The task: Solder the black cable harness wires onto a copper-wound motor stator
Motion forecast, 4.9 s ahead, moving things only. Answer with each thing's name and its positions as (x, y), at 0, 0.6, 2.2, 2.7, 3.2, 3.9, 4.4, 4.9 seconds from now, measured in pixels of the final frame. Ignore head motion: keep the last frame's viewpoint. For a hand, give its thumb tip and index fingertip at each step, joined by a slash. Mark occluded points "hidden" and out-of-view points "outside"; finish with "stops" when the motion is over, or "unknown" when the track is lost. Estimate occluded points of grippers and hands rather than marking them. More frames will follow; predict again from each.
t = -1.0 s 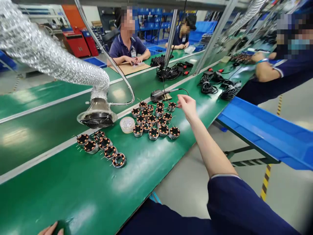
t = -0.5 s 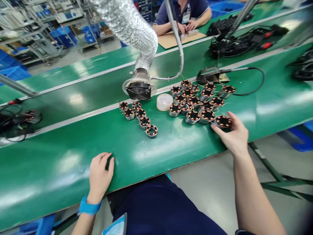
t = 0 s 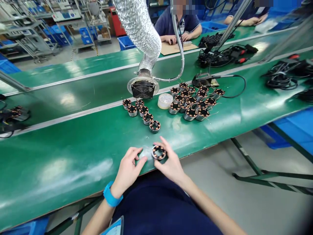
copper-wound motor stator: (159, 153) (134, 153) (129, 160) (131, 159) (131, 158) (129, 159) (128, 158) (127, 156)
left hand: (145, 156)/(145, 150) (127, 146)/(130, 149) unknown
right hand: (156, 159)/(160, 137) (132, 158)/(132, 146) (128, 165)/(123, 153) (128, 164)/(127, 151) (127, 164)/(126, 149) (125, 166)/(125, 148) unknown

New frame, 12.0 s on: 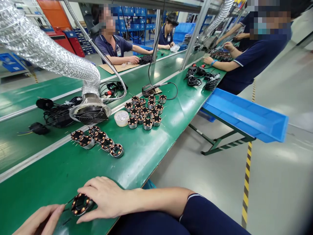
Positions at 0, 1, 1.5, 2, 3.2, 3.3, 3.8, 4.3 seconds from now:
copper-wound motor stator: (82, 204) (82, 208) (81, 213) (84, 212) (83, 176) stops
black cable harness: (61, 114) (61, 114) (61, 114) (61, 114) (61, 114) (61, 114) (61, 114) (23, 146)
thin solder wire: hidden hidden hidden outside outside (7, 163) outside (11, 193)
right hand: (76, 224)/(78, 193) (80, 228)/(74, 203) (83, 220)/(71, 203) (83, 219)/(72, 206) (71, 178)/(52, 175) (52, 173)/(37, 158) (17, 167)/(28, 167) (1, 159)/outside

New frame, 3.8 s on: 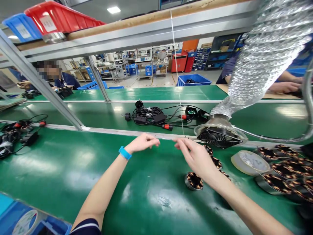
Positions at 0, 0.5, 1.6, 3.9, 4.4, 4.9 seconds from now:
black cable harness: (149, 116) (142, 116) (129, 118) (117, 116) (114, 120) (104, 130)
thin solder wire: (183, 127) (158, 153) stops
left hand: (158, 140)/(159, 146) (156, 124)/(152, 116) (144, 133)/(140, 123) (122, 120)/(126, 108) (117, 121)/(121, 112) (116, 133)/(123, 126)
right hand: (178, 141)/(174, 143) (166, 128)/(161, 114) (144, 123)/(147, 122) unknown

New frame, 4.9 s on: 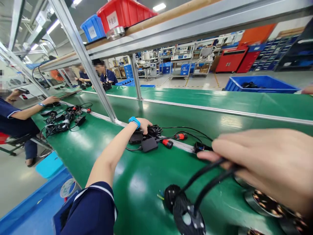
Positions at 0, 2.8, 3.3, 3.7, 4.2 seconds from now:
black cable harness: (147, 136) (104, 159) (104, 160) (102, 158) (106, 151)
left hand: (144, 133)/(152, 126) (127, 128)/(130, 123) (100, 141)/(101, 137) (100, 141)/(101, 136) (118, 136)/(117, 130)

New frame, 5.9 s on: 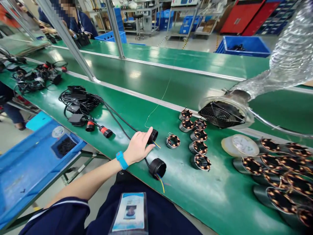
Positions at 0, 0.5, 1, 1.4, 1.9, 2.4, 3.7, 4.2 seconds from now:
black cable harness: (82, 106) (82, 104) (83, 105) (82, 103) (77, 101) (92, 103) (144, 138) (143, 140)
soldering iron: hidden hidden (229, 206) (178, 162) (170, 142) (170, 140) (168, 137) (164, 136)
left hand: (154, 145)/(152, 128) (150, 128)/(150, 126) (147, 149)/(146, 144) (151, 143)/(153, 143) (159, 137)/(158, 137) (155, 135)/(158, 133) (156, 131)/(154, 128) (160, 140)/(156, 137)

